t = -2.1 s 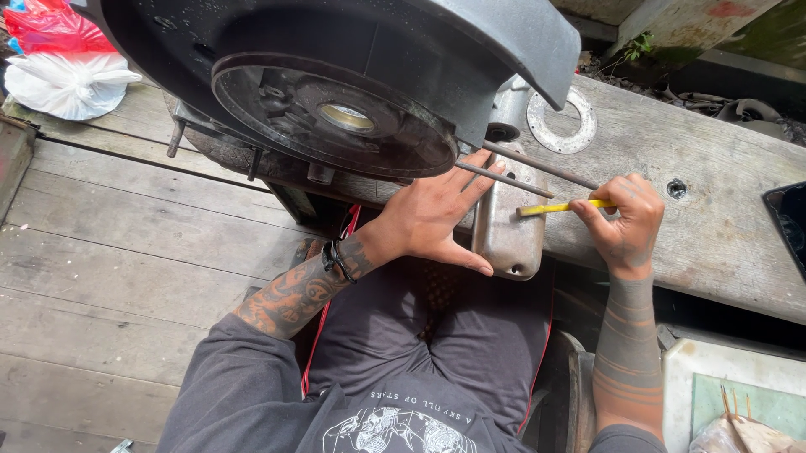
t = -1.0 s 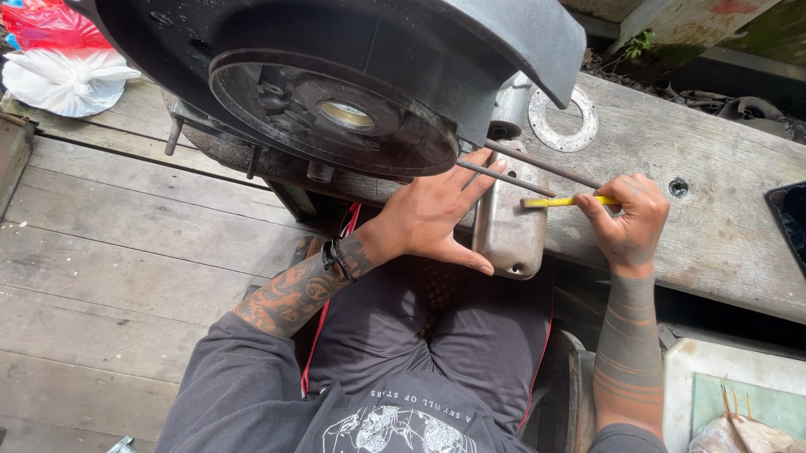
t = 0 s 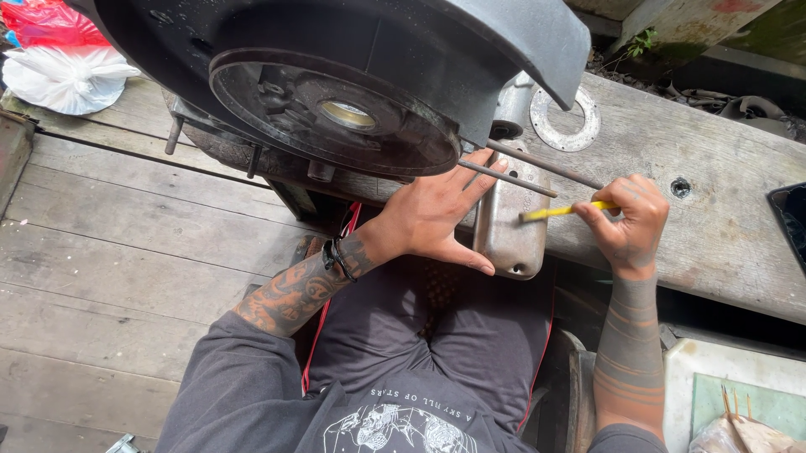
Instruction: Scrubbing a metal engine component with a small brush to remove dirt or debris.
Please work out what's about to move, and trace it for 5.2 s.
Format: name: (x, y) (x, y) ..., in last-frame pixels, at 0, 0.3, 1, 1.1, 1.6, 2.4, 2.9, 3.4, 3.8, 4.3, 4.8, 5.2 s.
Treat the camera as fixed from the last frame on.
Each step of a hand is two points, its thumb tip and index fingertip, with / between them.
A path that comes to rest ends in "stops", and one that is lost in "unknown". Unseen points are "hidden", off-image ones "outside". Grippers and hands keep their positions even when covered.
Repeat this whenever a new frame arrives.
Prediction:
small yellow-handled brush: (567, 210) (565, 214) (568, 201) (567, 206) (570, 200) (570, 197) (567, 198) (563, 192) (563, 184) (563, 206) (562, 212) (567, 201)
left hand: (494, 275)/(502, 164) (493, 275)/(503, 164) (494, 274)/(502, 165) (494, 274)/(502, 164) (493, 276)/(502, 164) (494, 274)/(502, 163) (498, 269)/(510, 170) (497, 269)/(507, 182) (499, 268)/(516, 179) (497, 275)/(497, 157) stops
right hand: (576, 206)/(597, 211) (573, 211)/(594, 213) (580, 196)/(602, 210) (577, 200)/(597, 210) (581, 192)/(606, 210) (582, 191)/(610, 212) (583, 203)/(600, 197) (579, 197)/(598, 200) (585, 190)/(598, 195) (579, 200)/(595, 209) (577, 206)/(593, 213) (582, 196)/(597, 206)

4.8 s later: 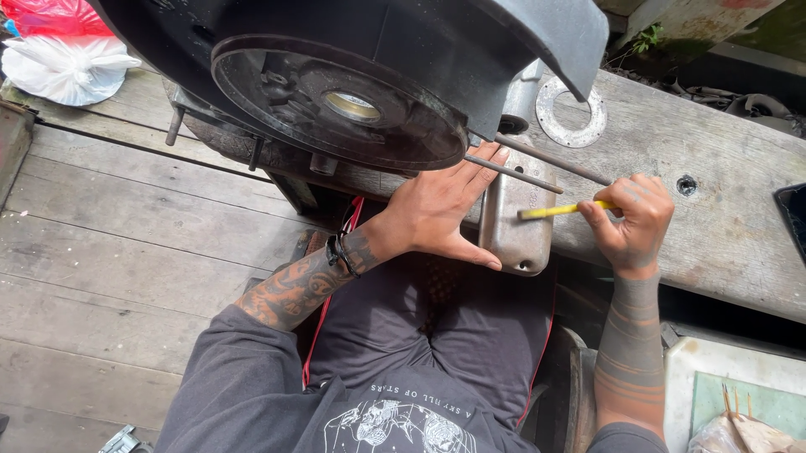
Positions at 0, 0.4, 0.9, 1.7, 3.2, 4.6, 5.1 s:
right hand: (582, 203)/(598, 211) (587, 193)/(602, 204) (589, 189)/(608, 207) (586, 197)/(602, 205) (585, 200)/(599, 206) (581, 203)/(597, 211) (586, 194)/(605, 207)

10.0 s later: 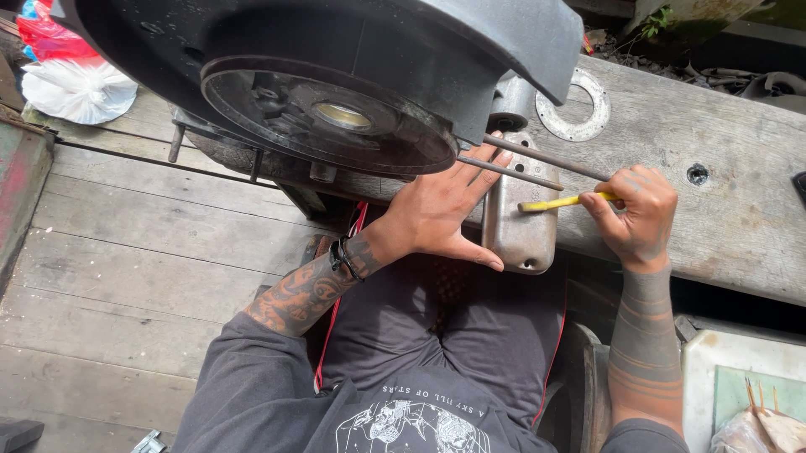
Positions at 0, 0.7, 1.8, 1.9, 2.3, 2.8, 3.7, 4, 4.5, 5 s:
small yellow-handled brush: (567, 201) (569, 191) (565, 197) (574, 182) (567, 195) (578, 179) (575, 188) (569, 195) (574, 183) (570, 191)
right hand: (582, 194)/(599, 203) (590, 182)/(607, 198) (584, 189)/(604, 202) (596, 175)/(612, 200) (588, 187)/(606, 198) (597, 173)/(612, 199) (596, 182)/(616, 199) (590, 188)/(613, 200) (598, 179)/(614, 197) (587, 187)/(608, 199)

